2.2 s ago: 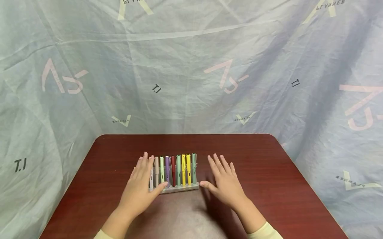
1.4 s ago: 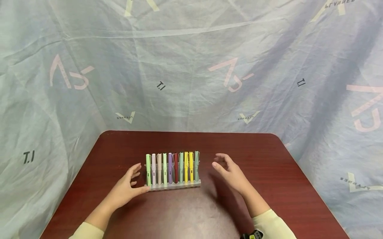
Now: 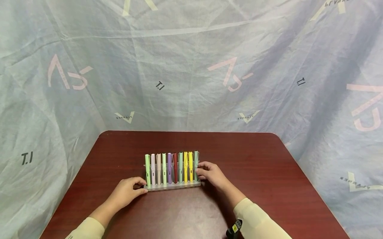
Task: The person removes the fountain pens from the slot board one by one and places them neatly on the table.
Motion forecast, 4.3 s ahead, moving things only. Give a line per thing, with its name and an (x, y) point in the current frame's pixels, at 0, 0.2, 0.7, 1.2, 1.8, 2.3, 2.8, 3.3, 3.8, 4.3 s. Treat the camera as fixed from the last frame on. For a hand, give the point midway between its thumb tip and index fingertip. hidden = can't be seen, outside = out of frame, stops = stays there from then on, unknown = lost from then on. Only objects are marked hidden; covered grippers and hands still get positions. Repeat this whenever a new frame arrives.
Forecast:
grey-green fountain pen: (196, 166) (196, 166) (202, 162) (206, 167) (204, 176) (204, 177) (207, 178) stops
right hand: (198, 168) (197, 169) (203, 164) (207, 168) (206, 177) (206, 177) (206, 174) (194, 171) (193, 172) (197, 166)

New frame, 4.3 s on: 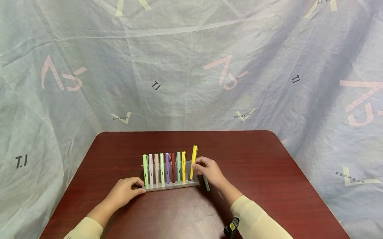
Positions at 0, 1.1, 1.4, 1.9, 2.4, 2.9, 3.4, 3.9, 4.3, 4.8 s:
yellow fountain pen: (193, 162) (210, 173) (208, 175) (208, 174) (210, 177) stops
yellow fountain pen: (184, 167) (184, 167) (184, 167) (184, 167) (184, 167) (184, 167) (184, 167) (183, 167) (186, 165) (193, 162)
right hand: (195, 165) (211, 175) (211, 176) (210, 176) (210, 173) (196, 167) (186, 169) (185, 171) (187, 169) (194, 164)

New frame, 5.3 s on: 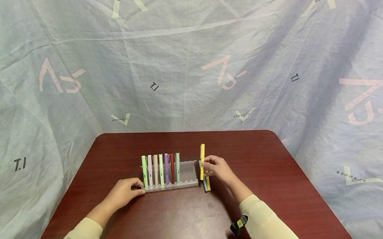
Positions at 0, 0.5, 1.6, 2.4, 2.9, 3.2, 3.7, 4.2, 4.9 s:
yellow fountain pen: (202, 162) (211, 165) (211, 174) stops
mint green fountain pen: (178, 168) (178, 168) (178, 168) (178, 168) (178, 168) (178, 168) (178, 168) (177, 168) (185, 163)
right hand: (203, 164) (213, 166) (213, 176) (213, 168) (201, 167) (193, 169) (181, 170) (179, 172) (187, 166)

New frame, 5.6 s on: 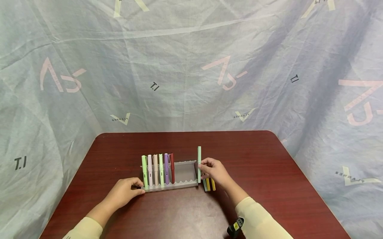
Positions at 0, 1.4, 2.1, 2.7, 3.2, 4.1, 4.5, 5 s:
mint green fountain pen: (199, 165) (215, 171) stops
right hand: (201, 166) (217, 171) (216, 175) (216, 174) (212, 165) (181, 170) (174, 173) (174, 172)

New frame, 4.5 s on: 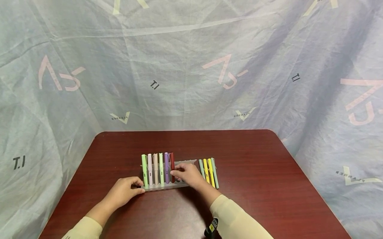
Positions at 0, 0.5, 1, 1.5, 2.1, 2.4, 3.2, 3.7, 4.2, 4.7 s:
dark red fountain pen: (172, 167) (173, 167) (178, 164) (187, 165) (199, 163) (203, 163) (218, 165) (220, 170) stops
right hand: (174, 172) (174, 171) (179, 167) (188, 168) (199, 166) (204, 165) (218, 166) (222, 172) stops

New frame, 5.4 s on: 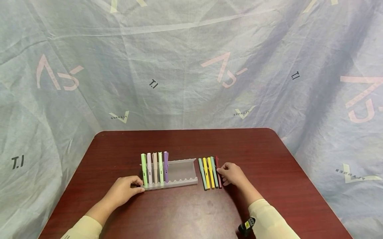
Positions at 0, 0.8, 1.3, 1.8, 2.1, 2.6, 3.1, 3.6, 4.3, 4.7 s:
purple fountain pen: (166, 167) (166, 167) (166, 167) (166, 167) (166, 167) (166, 167) (167, 167) (171, 164) (183, 166) (187, 166)
right hand: (221, 172) (215, 158) (195, 164) (178, 168) (171, 170) (168, 171) (168, 171) (172, 167) (183, 168) (189, 168)

